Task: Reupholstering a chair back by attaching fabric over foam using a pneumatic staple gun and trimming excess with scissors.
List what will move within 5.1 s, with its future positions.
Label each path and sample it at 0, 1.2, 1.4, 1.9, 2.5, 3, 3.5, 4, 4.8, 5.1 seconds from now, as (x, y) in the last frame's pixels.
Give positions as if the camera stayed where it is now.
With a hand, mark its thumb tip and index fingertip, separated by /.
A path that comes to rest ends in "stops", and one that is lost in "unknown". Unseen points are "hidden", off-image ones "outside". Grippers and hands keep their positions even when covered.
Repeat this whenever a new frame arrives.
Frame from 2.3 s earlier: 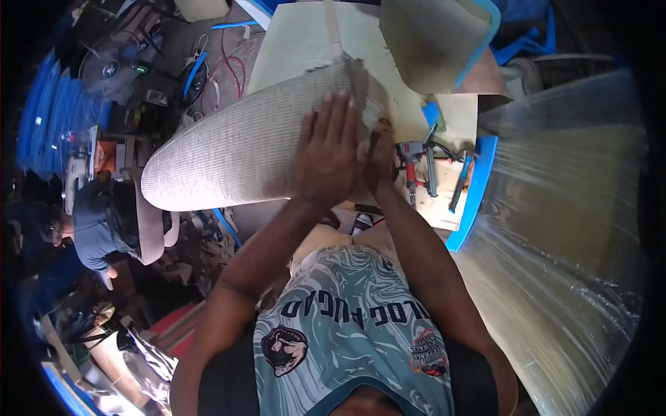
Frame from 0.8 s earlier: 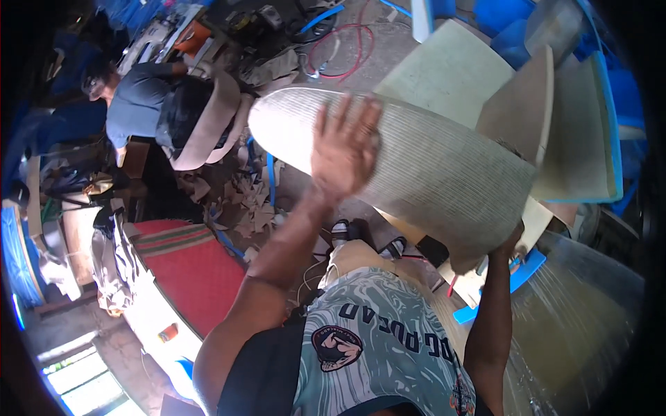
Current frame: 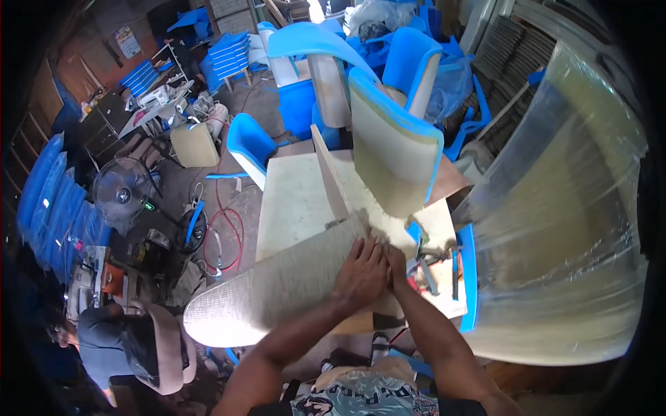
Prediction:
chair with beige fabric-covered back and plywood seat: (307, 276) (347, 270) (345, 270) (344, 268) (335, 269) (324, 268) (330, 270) (337, 267) (324, 285) (332, 270)
red and grey pneumatic staple gun: (421, 277) (407, 276) (417, 270) (449, 281) (424, 273) (417, 263) (419, 267) (422, 279) hidden hidden
left hand: (387, 270)/(384, 248) (371, 276)/(359, 264) (372, 273)/(362, 263) (381, 268)/(369, 255) (375, 266)/(375, 264) (375, 269)/(384, 266) (388, 252)/(394, 249) (308, 294)/(300, 265) (202, 355)/(214, 337) (201, 328)/(200, 312)
right hand: (378, 248)/(378, 252) (398, 291)/(408, 284) (411, 282)/(421, 282) (465, 280)/(450, 284) (435, 266)/(418, 286) (428, 258)/(409, 274) (431, 265)/(416, 276) (416, 292)/(426, 283) (424, 272)/(414, 269) (428, 256)/(415, 252)

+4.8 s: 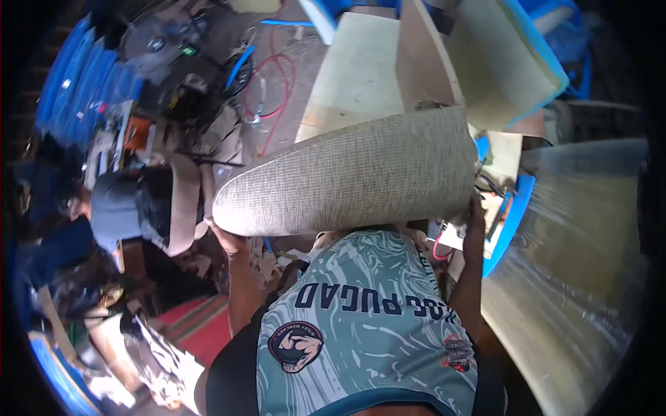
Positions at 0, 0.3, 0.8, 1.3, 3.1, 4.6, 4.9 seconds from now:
chair with beige fabric-covered back and plywood seat: (364, 166) (379, 153) (353, 164) (413, 204) (303, 168) (274, 164) (255, 166)
left hand: (206, 219)/(224, 198) (206, 191)/(211, 170) (309, 189)/(270, 129) (365, 251)/(351, 197) (197, 67)/(239, 79) (242, 107)/(260, 122) (247, 110)/(267, 120)
right hand: (476, 203)/(466, 191) (488, 188)/(476, 174) (416, 203)/(394, 192) (423, 240)/(417, 235) (463, 225)/(443, 205) (270, 119)/(278, 92) (233, 92)/(234, 81)

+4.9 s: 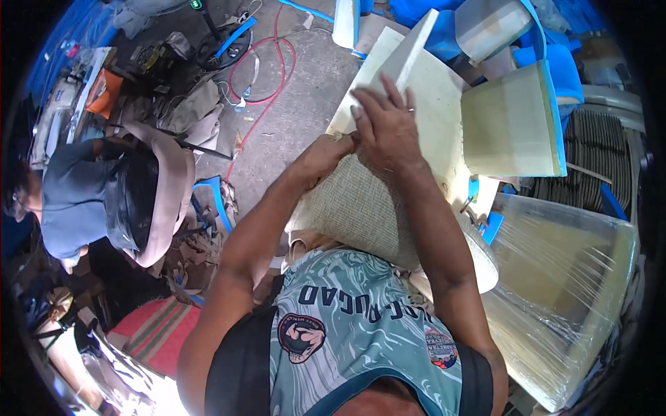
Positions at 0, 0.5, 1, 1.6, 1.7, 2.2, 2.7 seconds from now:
chair with beige fabric-covered back and plywood seat: (364, 203) (375, 203) (378, 207) (409, 193) (414, 193) (427, 202) (414, 208)
left hand: (360, 133)/(364, 146) (337, 141)/(349, 138) (318, 152)/(320, 151) (341, 163)/(342, 156) (348, 171)/(346, 156) (350, 178)/(330, 152) (308, 171)/(317, 160)
right hand: (366, 109)/(363, 93) (369, 103)/(364, 102) (326, 145)/(334, 141) (301, 127)/(312, 127) (296, 126)/(307, 125) (299, 124)/(305, 124) (281, 169)/(292, 155)

